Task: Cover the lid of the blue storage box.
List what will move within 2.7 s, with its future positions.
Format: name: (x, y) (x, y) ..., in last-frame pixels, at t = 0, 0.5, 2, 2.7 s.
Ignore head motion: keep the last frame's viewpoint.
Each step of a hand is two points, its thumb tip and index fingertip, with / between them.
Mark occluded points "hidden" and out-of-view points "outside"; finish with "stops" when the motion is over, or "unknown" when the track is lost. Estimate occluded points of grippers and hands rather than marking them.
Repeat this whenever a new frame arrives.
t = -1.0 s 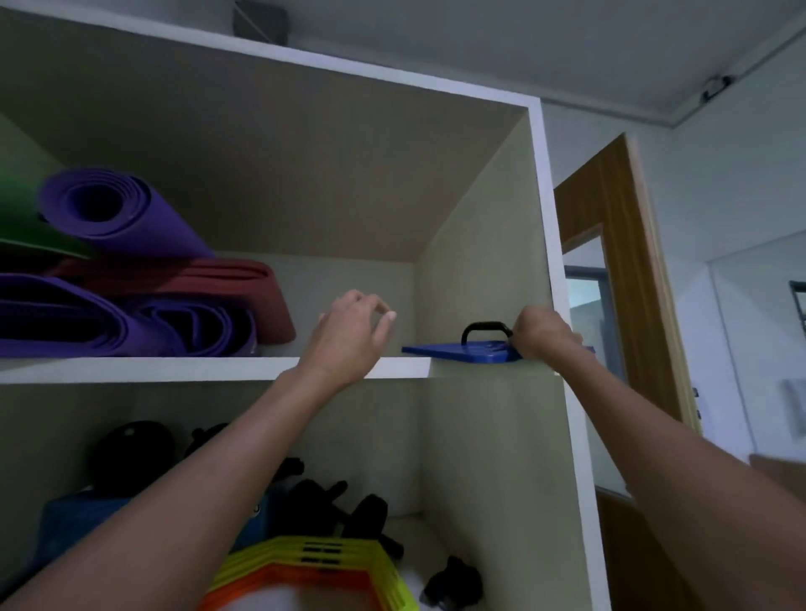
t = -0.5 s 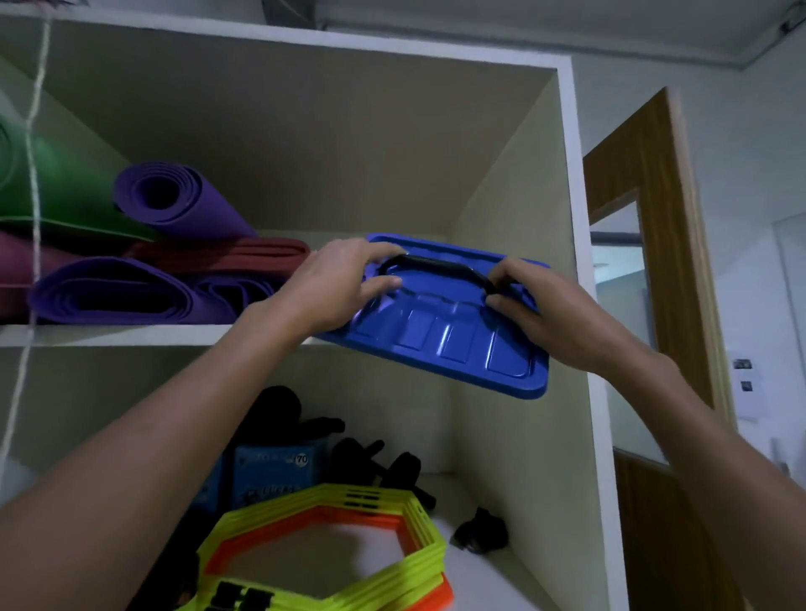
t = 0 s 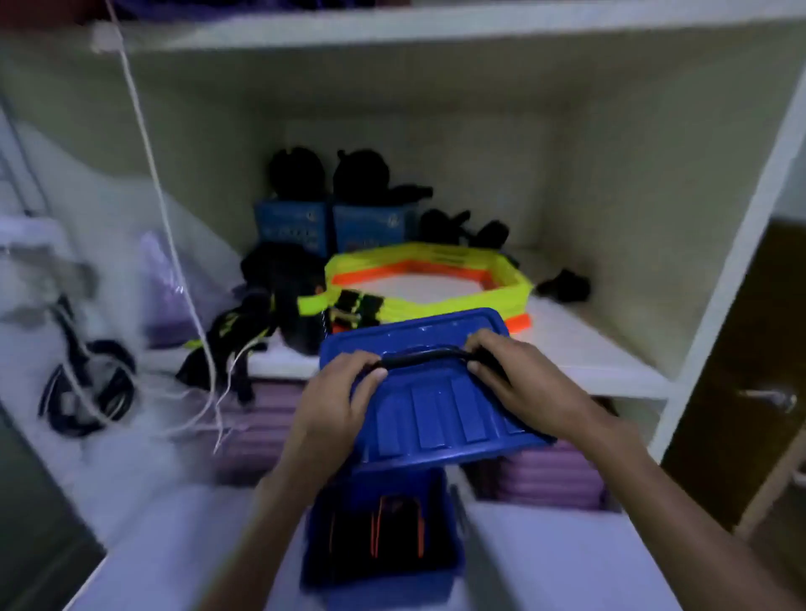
blue plastic lid with black handle: (426, 391) (382, 530) stops
left hand: (383, 369)/(382, 368) (349, 519)/(348, 516) (357, 517)/(337, 493) (354, 511)/(339, 504)
right hand: (471, 363)/(470, 359) (420, 520)/(415, 516) (414, 505)/(456, 497) (431, 522)/(449, 492)

